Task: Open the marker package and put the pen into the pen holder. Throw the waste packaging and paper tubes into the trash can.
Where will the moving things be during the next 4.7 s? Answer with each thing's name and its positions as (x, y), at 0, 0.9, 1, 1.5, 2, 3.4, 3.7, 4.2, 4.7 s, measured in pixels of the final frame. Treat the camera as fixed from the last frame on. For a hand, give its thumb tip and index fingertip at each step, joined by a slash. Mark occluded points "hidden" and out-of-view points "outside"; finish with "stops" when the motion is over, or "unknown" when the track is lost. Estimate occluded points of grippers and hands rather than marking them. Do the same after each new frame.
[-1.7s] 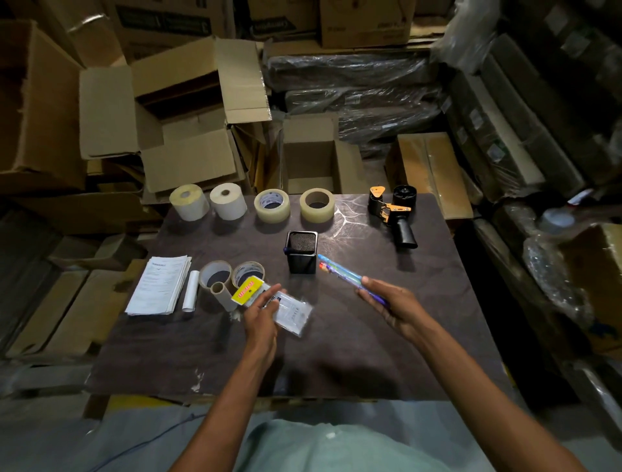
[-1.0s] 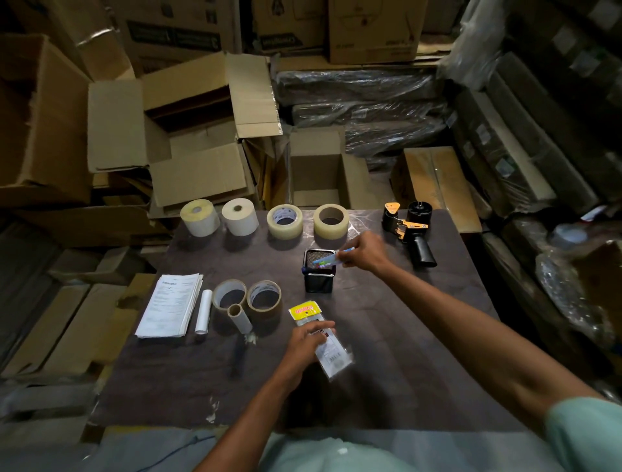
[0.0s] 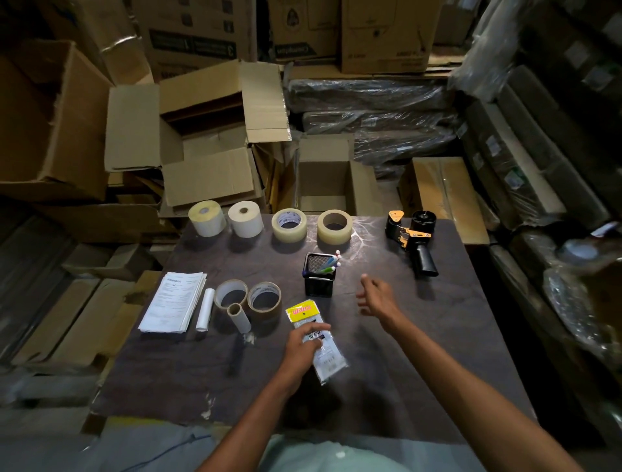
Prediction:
clear marker package with yellow header: (317, 341) (299, 345) (297, 340) (292, 331) (292, 330) (319, 345) (376, 349) (561, 368) (609, 385)
grayish paper tube: (239, 318) (239, 318) (239, 318) (238, 318) (200, 305) (243, 370) (315, 355) (508, 380) (568, 367)
white paper tube: (205, 309) (205, 309) (205, 309) (205, 309) (205, 309) (259, 360) (329, 346) (503, 371) (567, 376)
left hand: (317, 347)/(329, 331) (285, 352)/(289, 342) (273, 353)/(275, 343) (253, 321)/(234, 312) (206, 309)/(193, 309) (257, 374)/(262, 360) (344, 368)/(341, 348) (520, 380)/(522, 379) (588, 392)/(564, 363)
right hand: (363, 276)/(358, 289) (311, 355)/(315, 338) (310, 349)/(311, 336) (300, 338)/(301, 330) (300, 338)/(302, 330) (328, 357)/(326, 349) (393, 363)/(390, 352) (580, 387)/(572, 374) outside/(619, 398)

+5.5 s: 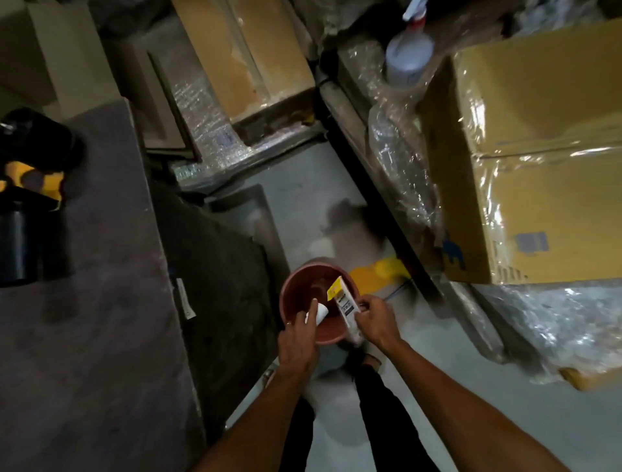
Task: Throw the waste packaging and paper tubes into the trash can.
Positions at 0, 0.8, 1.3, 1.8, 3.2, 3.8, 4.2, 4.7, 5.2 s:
clear marker package with yellow header: (346, 308) (336, 301) (326, 290) hidden hidden hidden hidden hidden hidden
left hand: (307, 339)/(312, 298) (317, 333)/(310, 303) (320, 336)/(313, 315) (313, 364)/(305, 353) outside outside outside outside outside
right hand: (356, 316)/(353, 308) (338, 322)/(332, 306) (345, 331)/(343, 307) (340, 371)/(342, 343) outside outside outside outside outside

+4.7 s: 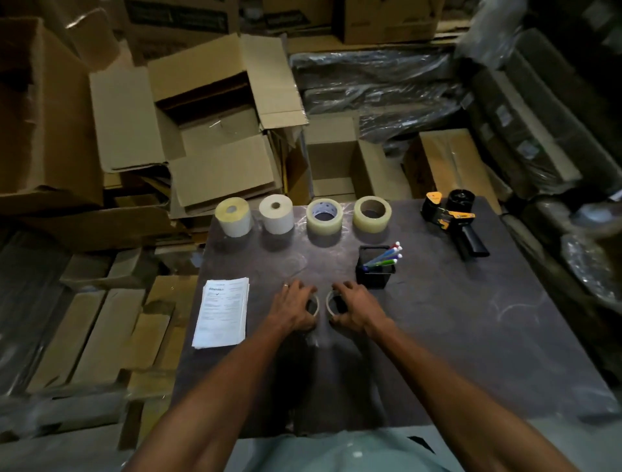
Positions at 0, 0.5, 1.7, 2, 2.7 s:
empty cardboard tape core: (305, 308) (387, 324) (607, 319) (583, 332) (518, 354)
empty cardboard tape core: (339, 306) (431, 328) outside (598, 334) (528, 358)
left hand: (314, 323)/(312, 290) (409, 344)/(400, 309) outside/(618, 304) (616, 341)/(589, 318) (544, 364)/(521, 342)
right hand: (331, 321)/(335, 290) (431, 345)/(435, 310) outside (609, 342)/(596, 317) (537, 364)/(525, 343)

